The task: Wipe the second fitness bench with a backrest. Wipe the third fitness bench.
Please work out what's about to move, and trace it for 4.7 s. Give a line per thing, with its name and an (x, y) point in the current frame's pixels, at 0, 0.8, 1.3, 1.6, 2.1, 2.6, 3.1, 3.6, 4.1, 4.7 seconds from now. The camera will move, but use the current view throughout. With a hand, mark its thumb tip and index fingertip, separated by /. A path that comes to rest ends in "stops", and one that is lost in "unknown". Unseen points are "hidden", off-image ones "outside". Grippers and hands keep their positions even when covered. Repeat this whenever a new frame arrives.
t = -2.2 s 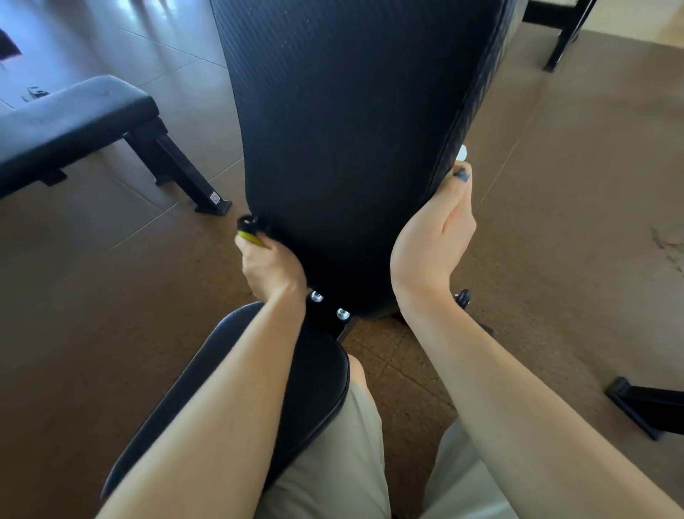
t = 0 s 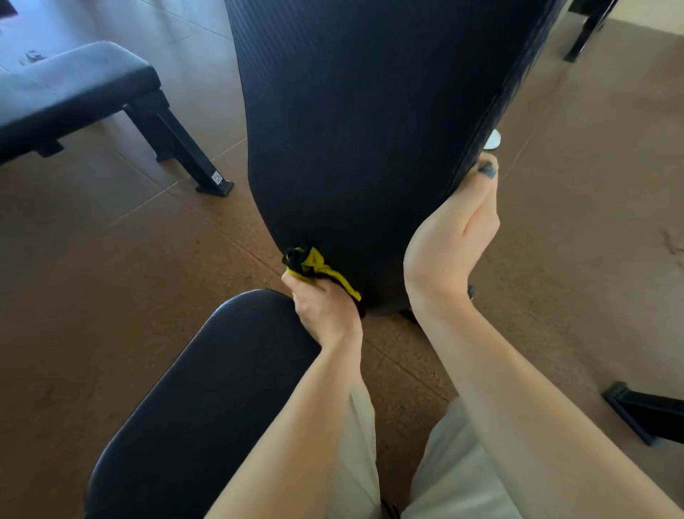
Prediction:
yellow and black cleaning cloth: (316, 269) (312, 278) (371, 327) (397, 307) (520, 207) hidden hidden outside outside outside
left hand: (306, 278)/(302, 268) (287, 265)/(304, 269) (335, 300)/(352, 301) unknown
right hand: (483, 172)/(443, 175) (480, 180)/(442, 182) (490, 175)/(444, 180) (485, 167)/(443, 173) (550, 136)/(530, 139) unknown

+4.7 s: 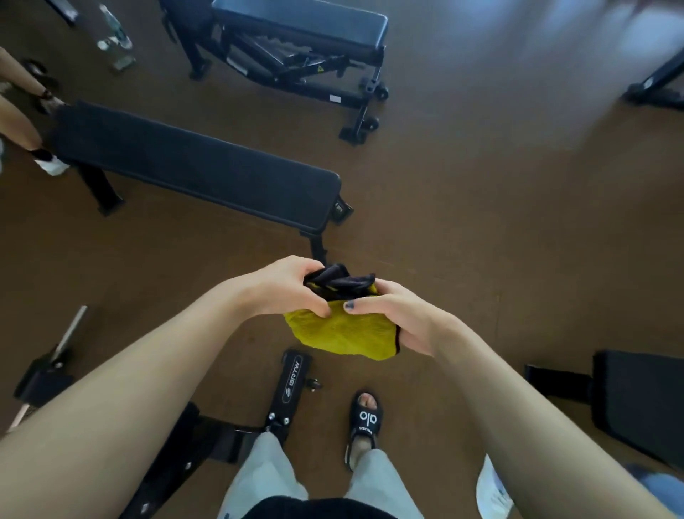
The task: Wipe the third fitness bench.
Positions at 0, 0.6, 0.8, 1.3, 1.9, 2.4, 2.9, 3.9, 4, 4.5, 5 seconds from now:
yellow and black cleaning cloth: (344, 318) (317, 219) (315, 189) (321, 179) (317, 196) (318, 179) (319, 195) (323, 189) (325, 183) (321, 209) (328, 180)
left hand: (330, 312)/(332, 296) (299, 213)/(296, 204) (282, 184)/(283, 174) (289, 196)/(284, 188) (294, 203)/(292, 202) stops
right hand: (347, 310)/(339, 292) (320, 222)/(312, 210) (319, 188)/(315, 181) (317, 199)/(316, 187) (306, 208)/(305, 193) (309, 183)/(307, 171) (316, 204)/(311, 194) (316, 200)/(313, 188) (318, 192)/(315, 181) (316, 222)/(315, 208) (321, 189)/(321, 177)

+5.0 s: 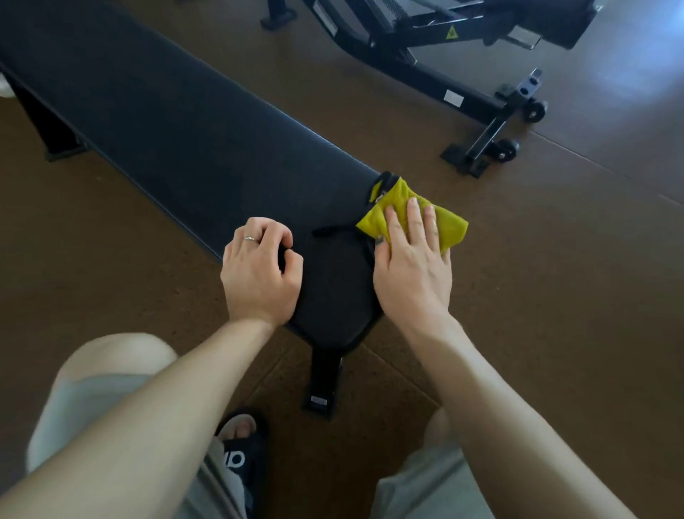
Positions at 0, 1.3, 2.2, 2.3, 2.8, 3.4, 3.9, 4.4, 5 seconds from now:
yellow and black cleaning cloth: (410, 219) (285, 230) (273, 259) (302, 285) (254, 242) (306, 176) (289, 213) (377, 163) (337, 146)
left hand: (286, 254)/(286, 252) (242, 187)/(259, 172) (232, 183)/(256, 170) (234, 184)/(256, 172) (234, 175)/(255, 172) (235, 181)/(255, 171) stops
right hand: (384, 238)/(395, 207) (249, 242)/(264, 213) (255, 281)/(258, 238) (300, 314)/(275, 267) (220, 257)/(241, 220) (278, 195)/(296, 164) (265, 237)/(271, 205) (354, 172)/(368, 165) (314, 149)/(331, 134)

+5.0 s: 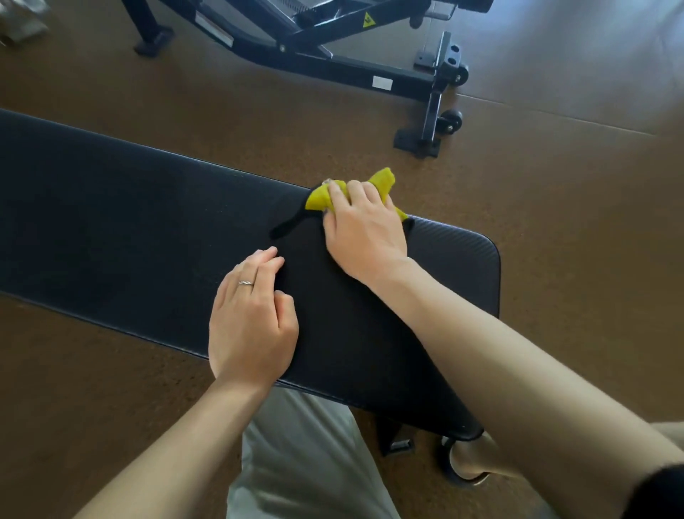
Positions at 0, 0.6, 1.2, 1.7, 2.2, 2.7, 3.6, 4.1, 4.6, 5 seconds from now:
yellow and black cleaning cloth: (353, 199) (384, 241) (370, 326) (374, 343) (337, 228) (330, 223) (248, 334) (199, 311) (231, 320) (181, 217)
left hand: (270, 291)/(275, 261) (272, 289)/(278, 260) (276, 291)/(281, 261) (271, 291)/(280, 262) (270, 295)/(278, 261) (174, 254)/(175, 245) (150, 248)/(169, 242) (95, 231)/(119, 233) (99, 237)/(121, 240) (104, 237)/(123, 236)
right hand: (332, 212)/(337, 186) (364, 269)/(356, 231) (358, 361)/(340, 321) (367, 388)/(343, 344) (325, 262)/(311, 227) (320, 251)/(309, 219) (243, 366)/(226, 319) (176, 347)/(178, 292) (211, 349)/(222, 299) (154, 237)/(164, 199)

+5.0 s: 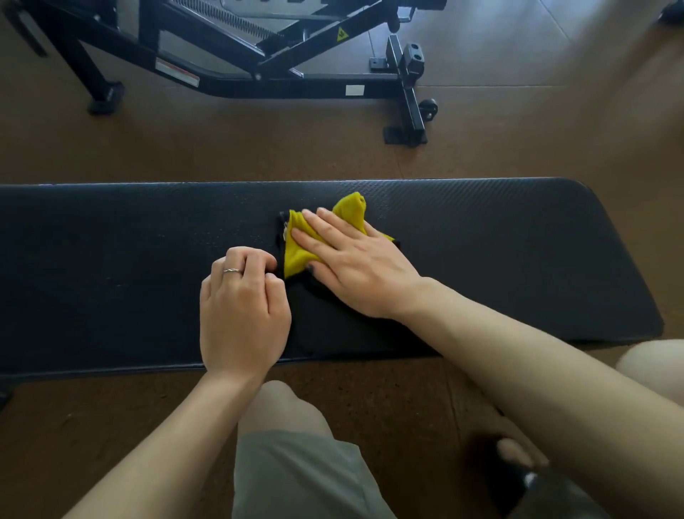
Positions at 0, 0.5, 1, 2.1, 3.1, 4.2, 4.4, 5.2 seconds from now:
yellow and black cleaning cloth: (327, 234) (310, 236) (424, 182) (287, 176) (251, 230) (232, 230) (207, 195) (285, 175)
left hand: (266, 274)/(273, 271) (270, 278)/(268, 270) (272, 282)/(271, 275) (273, 288)/(269, 278) (186, 318)/(182, 291) (181, 319)/(184, 289) stops
right hand: (311, 261)/(297, 224) (295, 269)/(279, 231) (410, 202)/(405, 173) (274, 193)/(261, 167) (248, 269)/(220, 238) (235, 260)/(211, 238) (192, 221)/(178, 190) (271, 189)/(279, 185)

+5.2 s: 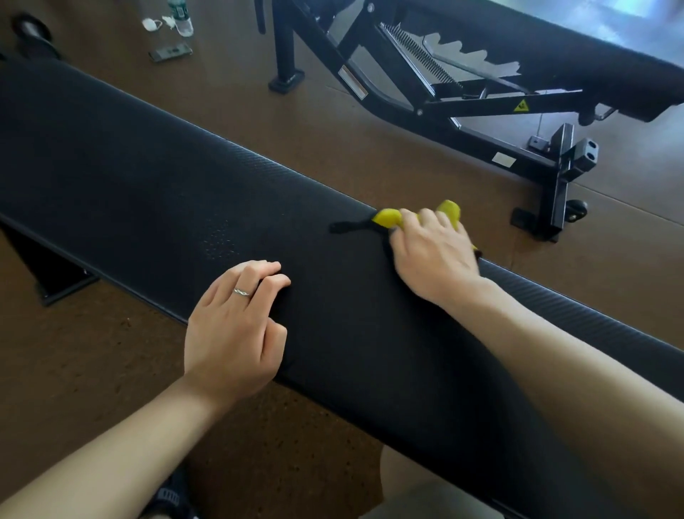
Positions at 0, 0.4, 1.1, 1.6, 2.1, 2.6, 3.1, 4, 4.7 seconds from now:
yellow and black cleaning cloth: (419, 222) (358, 213) (332, 245) (231, 295) (212, 278) (222, 267) (252, 176) (360, 195) (199, 250)
left hand: (264, 312)/(279, 284) (264, 317)/(278, 285) (211, 275)/(236, 260) (168, 251)/(189, 230) (117, 215)/(141, 197) stops
right hand: (400, 228)/(406, 226) (334, 247)/(332, 208) (296, 267)/(304, 225) (204, 336)/(204, 284) (180, 317)/(189, 264) (189, 293)/(210, 250) (220, 199)/(235, 170) (340, 197)/(352, 197) (171, 282)/(173, 243)

